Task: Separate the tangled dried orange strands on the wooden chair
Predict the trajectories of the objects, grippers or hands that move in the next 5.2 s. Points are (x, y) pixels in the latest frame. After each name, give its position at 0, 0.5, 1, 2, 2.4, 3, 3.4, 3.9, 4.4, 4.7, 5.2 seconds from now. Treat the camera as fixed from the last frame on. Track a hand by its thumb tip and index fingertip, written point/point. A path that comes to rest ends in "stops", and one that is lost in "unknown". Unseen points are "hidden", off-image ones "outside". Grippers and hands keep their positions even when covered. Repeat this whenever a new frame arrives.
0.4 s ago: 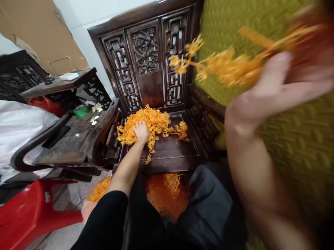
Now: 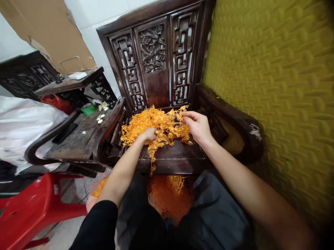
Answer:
branching orange stem with sprigs: (173, 123) (171, 126) (178, 145) (193, 139) (190, 140) (171, 139) (176, 144) (185, 140) (179, 132) (187, 132) (181, 134)
left hand: (154, 137)/(157, 134) (161, 122)/(159, 112) (169, 134)/(170, 126) (140, 117)/(135, 123) (152, 122)/(152, 119) (178, 133)/(172, 124) (169, 127)/(171, 127) (162, 121)/(163, 120) (178, 133)/(175, 132) (179, 135)/(175, 143) (180, 137)/(180, 137)
right hand: (183, 118)/(179, 114) (184, 124)/(177, 122) (169, 131)/(167, 127) (186, 120)/(189, 124) (189, 111)/(187, 119) (171, 127)/(175, 126) (172, 123)/(177, 123) (185, 121)/(189, 120) (177, 130)/(179, 122) (187, 121)/(195, 118) (175, 128)/(183, 126)

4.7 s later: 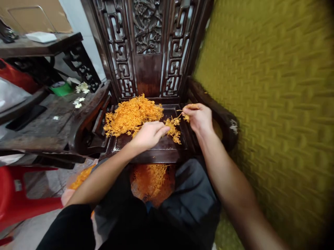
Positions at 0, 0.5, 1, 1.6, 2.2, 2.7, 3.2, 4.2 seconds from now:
branching orange stem with sprigs: (176, 124) (170, 125) (171, 124) (168, 123) (166, 137) (172, 130) (167, 129) (164, 132)
left hand: (170, 127)/(164, 135) (170, 129)/(169, 128) (157, 117)/(156, 114) (164, 120)/(162, 123) (162, 119)/(159, 121) (120, 91)/(120, 99) (157, 116)/(158, 116) (165, 125)/(165, 119)
right hand: (178, 112)/(185, 111) (165, 119)/(173, 117) (173, 112)/(181, 110) (171, 115)/(173, 109) (160, 132)/(159, 119) (172, 120)/(178, 112) (172, 120)/(174, 108) (165, 121)/(171, 109)

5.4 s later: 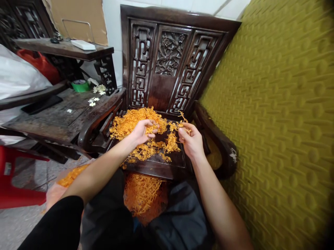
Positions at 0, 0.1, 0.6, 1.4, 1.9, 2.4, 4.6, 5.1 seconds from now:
branching orange stem with sprigs: (173, 138) (173, 138) (169, 145) (164, 147) (165, 148) (168, 149) (168, 148) (174, 145)
left hand: (155, 125)/(153, 124) (156, 118)/(152, 124) (171, 134)/(169, 135) (167, 132)/(162, 133) (170, 135)/(168, 132) (172, 142)/(163, 146) (97, 164)/(91, 170) (170, 151)/(170, 151)
right hand: (179, 129)/(182, 126) (179, 129)/(182, 131) (168, 137)/(168, 135) (168, 133)/(171, 138) (172, 131)/(174, 136) (167, 136)/(169, 139) (182, 130)/(187, 135) (190, 127)/(191, 133)

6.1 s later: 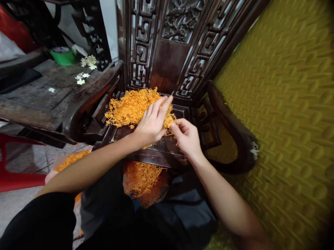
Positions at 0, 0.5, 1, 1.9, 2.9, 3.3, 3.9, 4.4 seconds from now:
branching orange stem with sprigs: (170, 124) (179, 127) (184, 127) (168, 138) (175, 146) (179, 147) (166, 132) (166, 127)
left hand: (167, 126)/(172, 99) (171, 133)/(165, 130) (170, 143)/(167, 120) (159, 122)/(165, 119) (169, 134)/(170, 130) (164, 132)/(165, 126) (160, 135)/(160, 133) (170, 136)/(176, 122)
right hand: (171, 124)/(172, 128) (196, 114)/(194, 118) (196, 119)/(196, 106) (167, 130)/(167, 136) (174, 124)/(175, 127) (168, 131)/(168, 132) (164, 135)/(160, 132) (168, 130)/(170, 128)

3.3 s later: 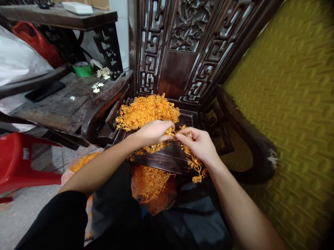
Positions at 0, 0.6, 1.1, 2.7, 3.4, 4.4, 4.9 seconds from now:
branching orange stem with sprigs: (188, 151) (175, 136) (174, 131) (193, 136) (181, 138) (192, 138) (186, 129)
left hand: (172, 136)/(173, 130) (169, 139)/(168, 137) (179, 140)/(184, 126) unknown
right hand: (176, 135)/(177, 136) (173, 139)/(168, 136) (176, 134)/(179, 132) (204, 124)/(205, 125) (188, 128)/(187, 130) (203, 122)/(205, 124) (187, 125)/(185, 124)

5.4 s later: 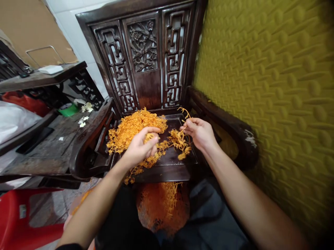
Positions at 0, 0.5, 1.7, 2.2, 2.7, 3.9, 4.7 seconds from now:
branching orange stem with sprigs: (180, 138) (175, 140) (171, 138) (173, 140) (172, 138) (171, 142) (166, 148)
handful of small orange sprigs: (150, 138) (149, 136) (141, 137) (156, 137) (148, 138) (150, 134) (154, 141)
left hand: (160, 137)/(159, 135) (160, 133)/(160, 135) (144, 126)/(145, 124) (165, 136)/(163, 138) (164, 138)/(164, 143) (162, 134)/(160, 133) (165, 144)/(161, 147)
right hand: (184, 118)/(187, 121) (176, 123)/(179, 124) (171, 135)/(181, 132) (168, 129)/(178, 129) (160, 137)/(169, 135) (164, 136)/(171, 131) (163, 135)/(164, 138)

